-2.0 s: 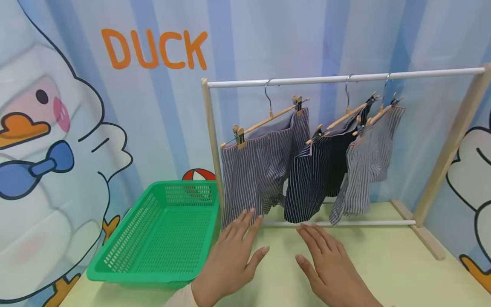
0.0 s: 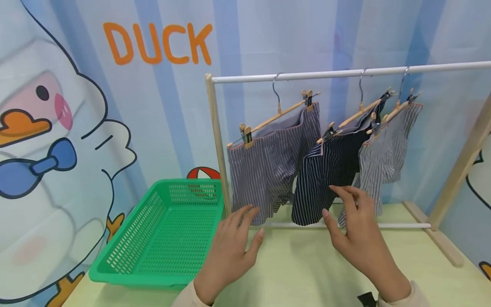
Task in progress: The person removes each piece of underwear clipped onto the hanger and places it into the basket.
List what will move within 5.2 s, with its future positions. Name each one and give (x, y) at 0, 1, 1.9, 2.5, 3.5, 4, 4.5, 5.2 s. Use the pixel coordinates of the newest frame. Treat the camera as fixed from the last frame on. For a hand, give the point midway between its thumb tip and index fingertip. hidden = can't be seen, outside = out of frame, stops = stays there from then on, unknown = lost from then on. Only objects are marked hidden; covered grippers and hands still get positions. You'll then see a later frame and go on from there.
wooden clip hanger: (397, 110) (397, 110) (397, 110) (397, 110) (397, 111) (401, 110) (404, 106) (407, 104)
light gray striped boxer shorts: (382, 156) (382, 156) (382, 156) (382, 156) (370, 178) (369, 180) stops
right hand: (320, 197) (340, 163) (350, 137) (354, 126) (359, 125) (361, 123) (365, 121) (367, 123)

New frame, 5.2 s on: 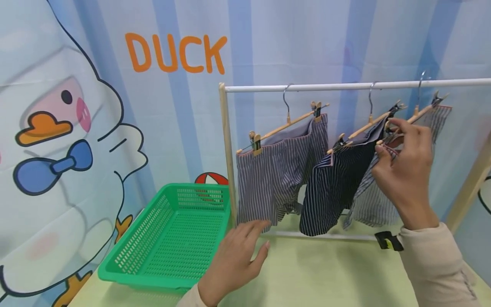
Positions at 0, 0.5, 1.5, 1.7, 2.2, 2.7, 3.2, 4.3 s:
wooden clip hanger: (416, 117) (415, 125) (392, 163) (389, 167) (376, 178) (362, 183) (340, 189) (315, 201)
light gray striped boxer shorts: (377, 189) (379, 197) (396, 203) (393, 204) (380, 211) (369, 214) (350, 217) (331, 227)
right hand: (375, 134) (372, 143) (346, 174) (343, 178) (332, 189) (318, 198) (298, 208) (274, 223)

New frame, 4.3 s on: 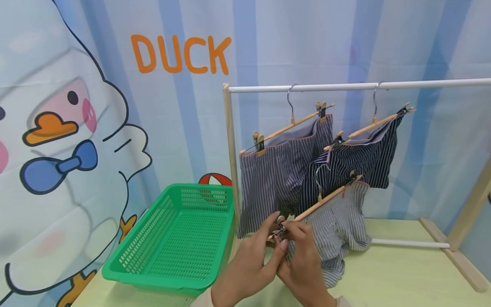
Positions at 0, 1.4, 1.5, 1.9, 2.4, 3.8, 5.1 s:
wooden clip hanger: (320, 203) (306, 209) (306, 208) (307, 210) (307, 214) (306, 216) (301, 219)
light gray striped boxer shorts: (336, 230) (326, 232) (325, 230) (329, 232) (302, 251) (303, 252) (299, 256)
left hand: (279, 220) (265, 219) (264, 218) (264, 218) (263, 218) (258, 215) (253, 209)
right hand: (278, 225) (265, 234) (267, 231) (282, 220) (300, 209) (351, 192) (347, 204)

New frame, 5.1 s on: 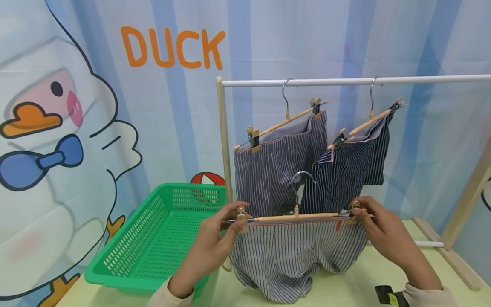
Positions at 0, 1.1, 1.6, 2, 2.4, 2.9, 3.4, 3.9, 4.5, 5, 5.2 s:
wooden clip hanger: (296, 217) (289, 215) (289, 216) (287, 216) stops
light gray striped boxer shorts: (294, 256) (291, 255) (291, 256) (291, 257) (292, 256) (291, 256) (290, 257) (289, 257) (279, 266) stops

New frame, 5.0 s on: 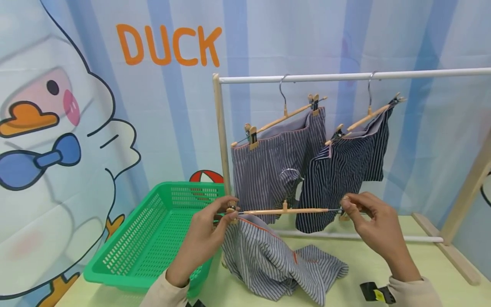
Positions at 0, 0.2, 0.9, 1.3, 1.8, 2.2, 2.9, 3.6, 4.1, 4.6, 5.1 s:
right hand: (334, 197) (334, 198) (322, 206) (319, 212) stops

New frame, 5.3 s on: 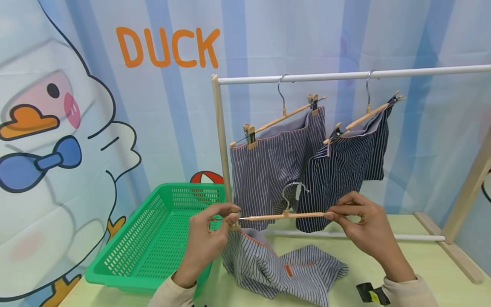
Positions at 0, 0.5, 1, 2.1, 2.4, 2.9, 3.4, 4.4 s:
wooden clip hanger: (286, 216) (287, 215) (290, 214) (292, 213) (291, 212) (296, 210) (300, 211) (312, 207)
light gray striped boxer shorts: (278, 269) (276, 281) stops
left hand: (240, 208) (241, 207) (245, 208) (246, 209) (245, 209) (249, 211) (253, 214) (265, 220)
right hand: (322, 211) (323, 210) (325, 209) (327, 207) (325, 207) (309, 204) (300, 207) (311, 201)

